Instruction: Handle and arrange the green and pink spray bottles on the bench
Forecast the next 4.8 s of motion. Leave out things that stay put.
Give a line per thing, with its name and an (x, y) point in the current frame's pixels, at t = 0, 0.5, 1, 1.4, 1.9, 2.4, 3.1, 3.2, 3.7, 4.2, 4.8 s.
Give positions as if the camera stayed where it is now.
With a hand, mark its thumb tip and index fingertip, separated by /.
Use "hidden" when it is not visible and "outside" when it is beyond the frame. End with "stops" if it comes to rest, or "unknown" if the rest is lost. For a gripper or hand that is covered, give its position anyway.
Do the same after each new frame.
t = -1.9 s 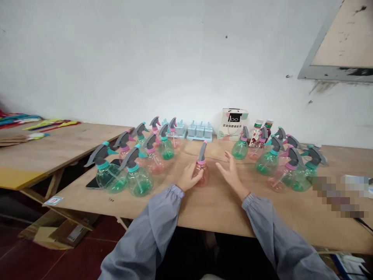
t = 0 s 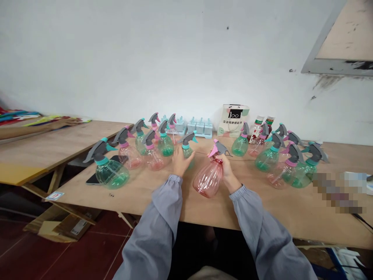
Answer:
pink spray bottle with grey trigger head: (210, 173) (209, 173) (208, 172) (208, 173) (243, 161) (246, 157) (247, 154) stops
green spray bottle with grey trigger head: (187, 156) (187, 156) (188, 157) (188, 156) (188, 156) (188, 156) (198, 158) (203, 158) (211, 164) (210, 170) (210, 173)
pink spray bottle with grey trigger head: (154, 156) (154, 156) (154, 156) (154, 156) (154, 156) (154, 156) (154, 156) (154, 156) (154, 156) (181, 156) (185, 157)
left hand: (193, 151)/(185, 145) (194, 153)/(186, 146) (194, 153)/(186, 146) (194, 153)/(186, 145) (195, 153)/(187, 145) (194, 153)/(187, 145) (200, 158)/(194, 148) (208, 163)/(198, 151) (160, 143)/(140, 141) (187, 152)/(180, 148) (192, 154)/(186, 148)
right hand: (216, 156)/(208, 150) (216, 156)/(210, 152) (214, 156)/(207, 151) (213, 156)/(210, 154) (246, 147)/(246, 145) (244, 149)/(247, 147) (223, 156)/(228, 147) (202, 154)/(212, 141) (215, 147)/(216, 143) (215, 151)/(215, 146) (217, 155)/(215, 150)

